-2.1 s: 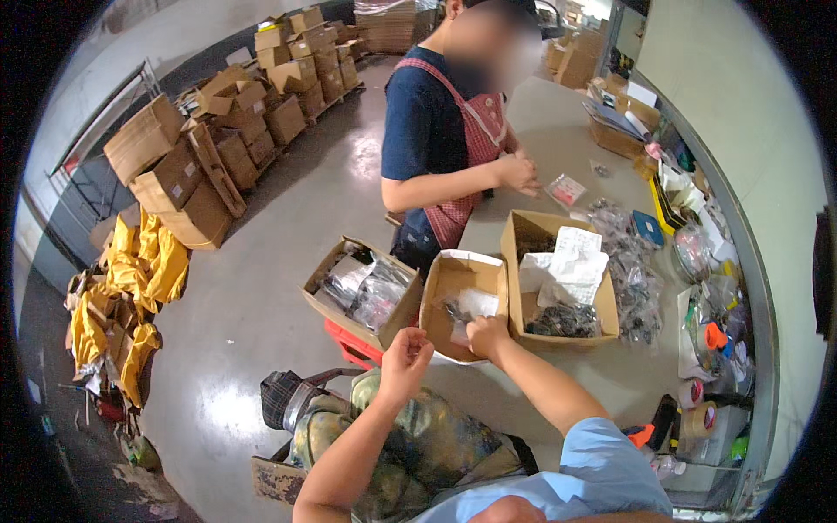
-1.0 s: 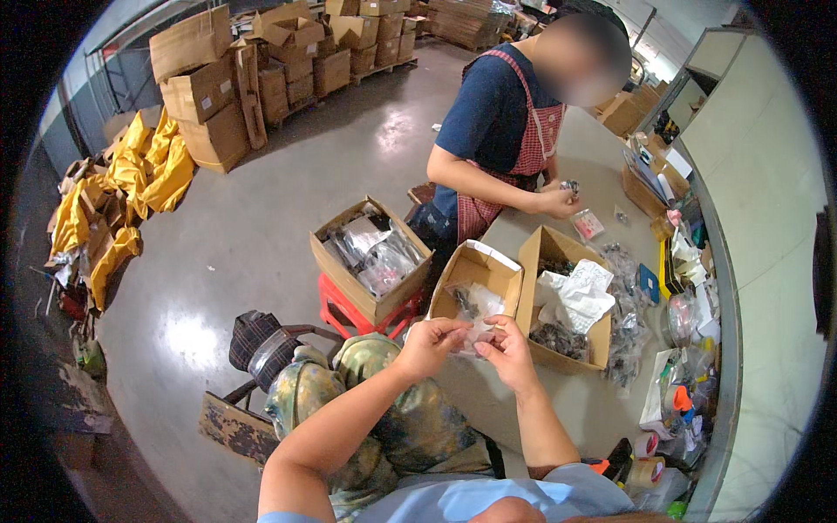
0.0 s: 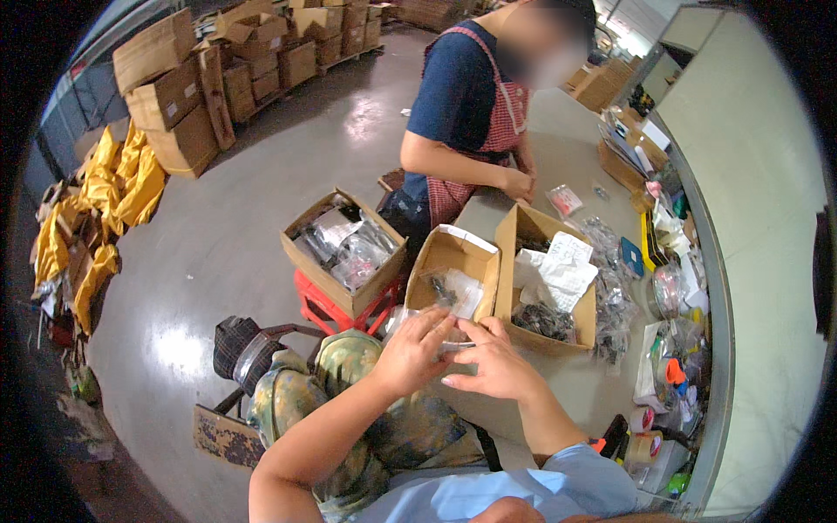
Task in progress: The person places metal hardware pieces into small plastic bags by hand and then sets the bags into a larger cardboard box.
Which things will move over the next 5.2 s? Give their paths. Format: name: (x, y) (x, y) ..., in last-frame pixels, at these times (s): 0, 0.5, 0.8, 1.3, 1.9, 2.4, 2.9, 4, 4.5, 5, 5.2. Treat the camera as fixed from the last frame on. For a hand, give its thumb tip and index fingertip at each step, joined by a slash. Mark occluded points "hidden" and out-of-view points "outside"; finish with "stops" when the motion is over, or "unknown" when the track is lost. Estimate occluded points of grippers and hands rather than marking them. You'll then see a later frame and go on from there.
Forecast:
small clear zip bag: (451, 343) (441, 349) (435, 348) (435, 340) (440, 340) (444, 334) (444, 353) (438, 373) (440, 352) (452, 346) (453, 342)
dark metal hardware piece: hidden hidden hidden hidden (520, 244) (538, 240) (447, 347) (438, 346) (442, 339) (453, 352) (455, 350)
left hand: (446, 354)/(452, 319) (448, 364)/(450, 329) (445, 362)/(444, 326) (446, 357)/(444, 320) (455, 363)/(448, 312) (457, 356)/(452, 314) (463, 371)/(466, 327) (455, 356)/(471, 321) (459, 356)/(457, 297) (451, 333)/(450, 329) (448, 332)/(447, 328)
right hand: (449, 381)/(452, 361) (540, 306)/(539, 300) (545, 307)/(542, 297) (532, 222)/(530, 222) (529, 242)/(529, 242) (546, 235)/(547, 239) (455, 329)/(454, 326) (458, 342)/(448, 328) (453, 353)/(455, 345) (456, 343)/(473, 335) (455, 343)/(469, 335)

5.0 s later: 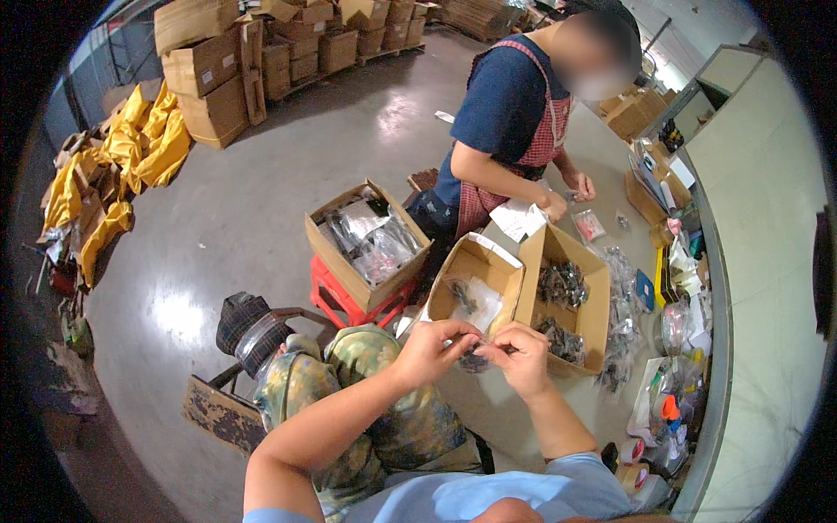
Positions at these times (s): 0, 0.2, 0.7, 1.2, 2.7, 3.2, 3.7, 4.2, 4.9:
small clear zip bag: (473, 353) (475, 350) (477, 344) (641, 304) hidden hidden hidden hidden hidden
small clear zip bag: hidden hidden hidden hidden (450, 314) (454, 318) (466, 327) (454, 330) (450, 343)
left hand: (474, 341)/(473, 336) (472, 339)/(471, 335) (461, 332)/(459, 331) (460, 330)/(457, 323) (437, 308)/(437, 312) (438, 309)/(440, 312) (455, 316)/(447, 310) (455, 348)/(464, 318) (461, 364)/(459, 326)
right hand: (478, 351)/(495, 346) (476, 351)/(490, 344) (496, 353)/(502, 350) (622, 308)/(623, 309) (461, 332)/(468, 318) (463, 332)/(458, 323) (479, 330)/(481, 321) (456, 367)/(462, 349) (546, 330)/(552, 329)

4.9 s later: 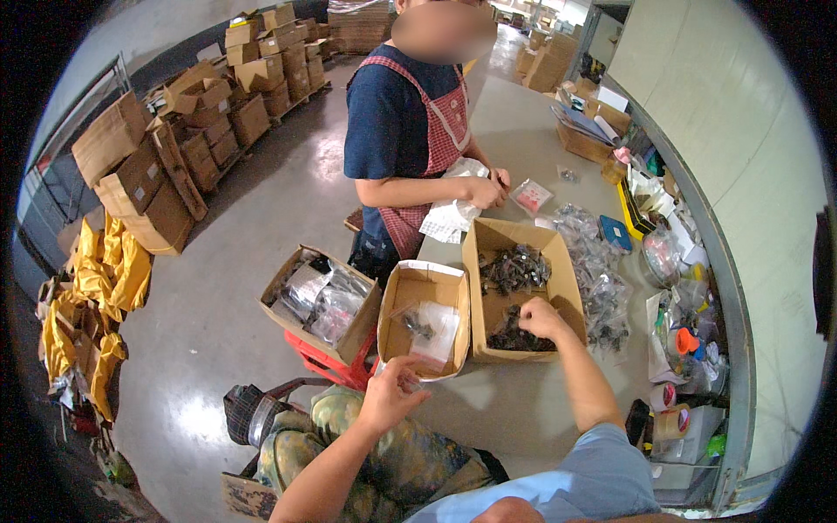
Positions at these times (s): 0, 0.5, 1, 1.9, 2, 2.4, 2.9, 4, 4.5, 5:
small clear zip bag: (409, 379) (414, 376) (419, 389) (407, 420) (408, 418) (406, 426) (419, 387) (419, 381) (527, 326) hidden
dark metal hardware piece: hidden (493, 290) (419, 391) (407, 404) (411, 405) (408, 431) hidden hidden (523, 334) hidden
left hand: (428, 395)/(412, 360) (430, 396)/(412, 350) (441, 406)/(430, 356) (428, 420)/(421, 343) (430, 423)/(419, 342) (423, 416)/(414, 341) (414, 382)/(417, 373) (401, 380)/(402, 377) (402, 375)/(401, 372) (391, 364)/(386, 355)
right hand: (521, 321)/(527, 318) (493, 285)/(493, 281) (431, 390)/(417, 378) (418, 393)/(409, 386) (420, 396)/(412, 386) (422, 424)/(416, 408) (425, 393)/(430, 385) (437, 390)/(443, 383) (550, 315)/(551, 319) (430, 348)/(432, 344)

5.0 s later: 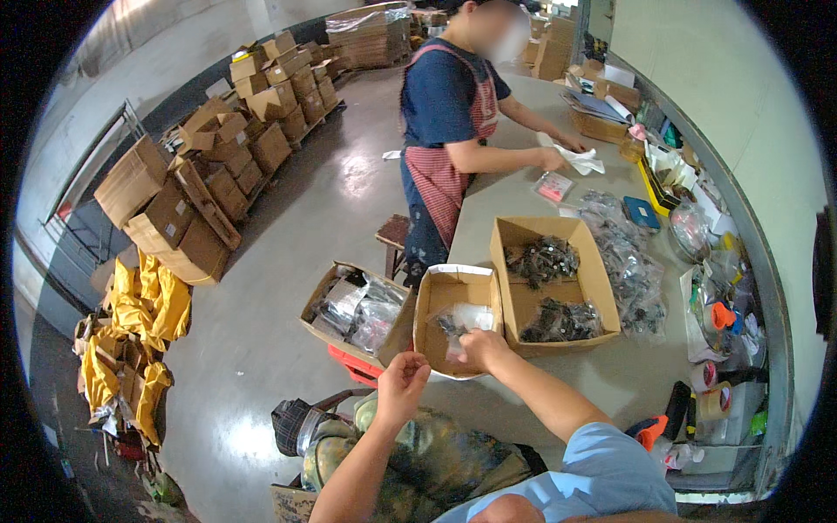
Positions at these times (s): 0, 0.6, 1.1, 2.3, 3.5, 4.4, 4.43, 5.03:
small clear zip bag: (458, 348) (466, 354) (461, 358) (458, 358) (454, 347) (437, 360) (438, 361) (439, 379)
left hand: (426, 367)/(422, 359) (433, 364)/(430, 360) (436, 362)/(438, 359) (435, 361)/(437, 358) (448, 362)/(443, 351) (418, 355)/(417, 361) (418, 356)/(416, 362) (447, 387)/(440, 359)
right hand: (466, 349)/(468, 345) (469, 341)/(477, 341) (465, 347)/(472, 346) (463, 342)/(470, 343) (457, 344)/(459, 344) (456, 367)/(452, 362) (457, 367)/(453, 361) (447, 408)/(448, 388)

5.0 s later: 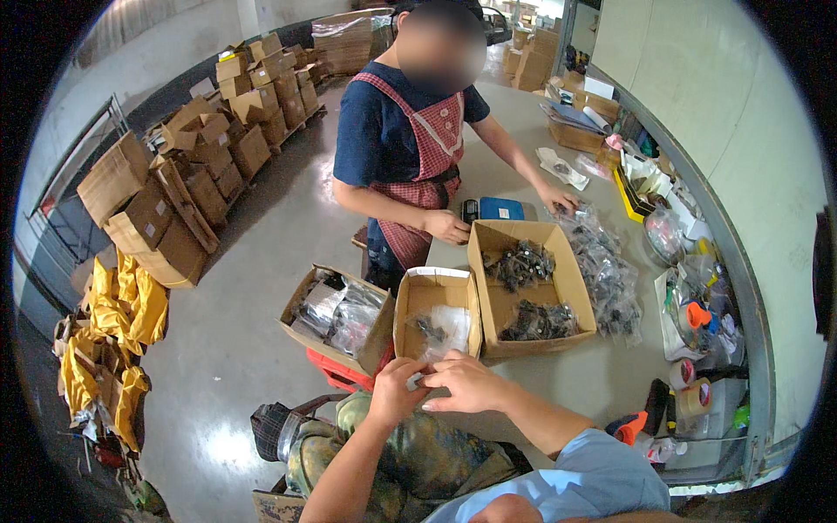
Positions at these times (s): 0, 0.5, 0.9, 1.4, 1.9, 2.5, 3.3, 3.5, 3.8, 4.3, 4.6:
small clear zip bag: (420, 378) (433, 380) (432, 383) (424, 389) (417, 387) (429, 383) (420, 396) (425, 407) (426, 416) (429, 424) (418, 396)
dark metal hardware piece: hidden hidden hidden hidden (511, 282) (497, 289) (420, 389) (429, 396) (427, 413) hidden hidden
left hand: (427, 385)/(420, 358) (438, 399)/(430, 361) (445, 409)/(432, 361) (440, 399)/(429, 375) (437, 390)/(425, 369) (446, 395)/(439, 371) (444, 415)/(442, 380) (444, 421)/(444, 380) (450, 423)/(443, 373) (443, 434)/(420, 367) (423, 402)/(419, 381)
right hand: (428, 406)/(429, 386) (435, 426)/(433, 401) (436, 421)/(432, 400) (464, 355)/(464, 354) (523, 297)/(520, 285) (492, 304)/(489, 294) (411, 400)/(407, 380) (422, 411)/(418, 396) (433, 420)/(417, 411) (436, 433)/(429, 423) (436, 412)/(437, 406)

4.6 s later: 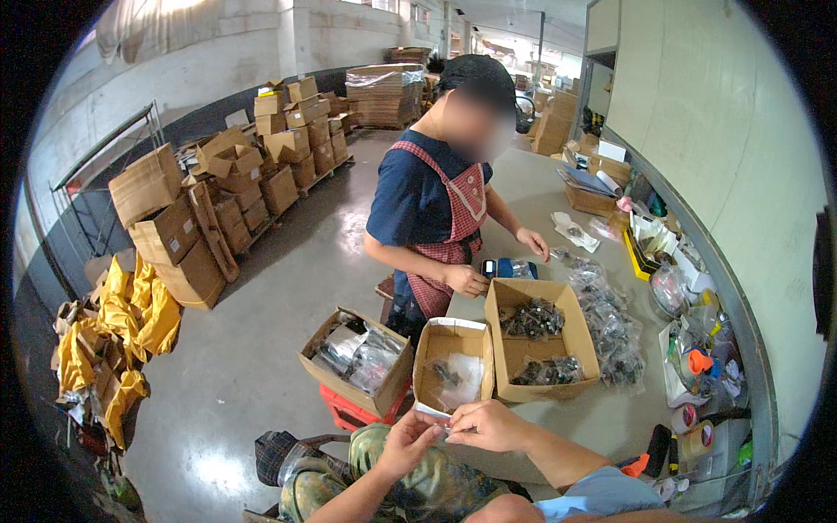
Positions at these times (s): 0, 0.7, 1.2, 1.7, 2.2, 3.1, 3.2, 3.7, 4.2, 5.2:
small clear zip bag: (435, 425) (439, 426) (449, 432) (610, 324) hidden hidden hidden hidden hidden hidden
small clear zip bag: hidden hidden hidden hidden (452, 383) (446, 400) (445, 401) (442, 409) (443, 412) (458, 418)
dark metal hardware piece: hidden hidden hidden hidden hidden hidden hidden hidden (534, 357) (503, 364)
left hand: (440, 431)/(437, 413) (440, 436)/(437, 432) (430, 427)/(429, 430) (427, 401)/(422, 389) (416, 390)/(410, 379) (438, 402)/(432, 404) (442, 404)/(434, 404) (440, 416)/(439, 387) (452, 421)/(438, 395) (472, 433)/(467, 404)
right hand: (452, 440)/(453, 435) (452, 437)/(453, 427) (473, 437)/(478, 433) (596, 325)/(601, 325) (449, 398)/(448, 394) (458, 401)/(461, 395) (456, 407)/(458, 399) (449, 451)/(447, 423) (539, 359)/(538, 357) (500, 370)/(503, 342)

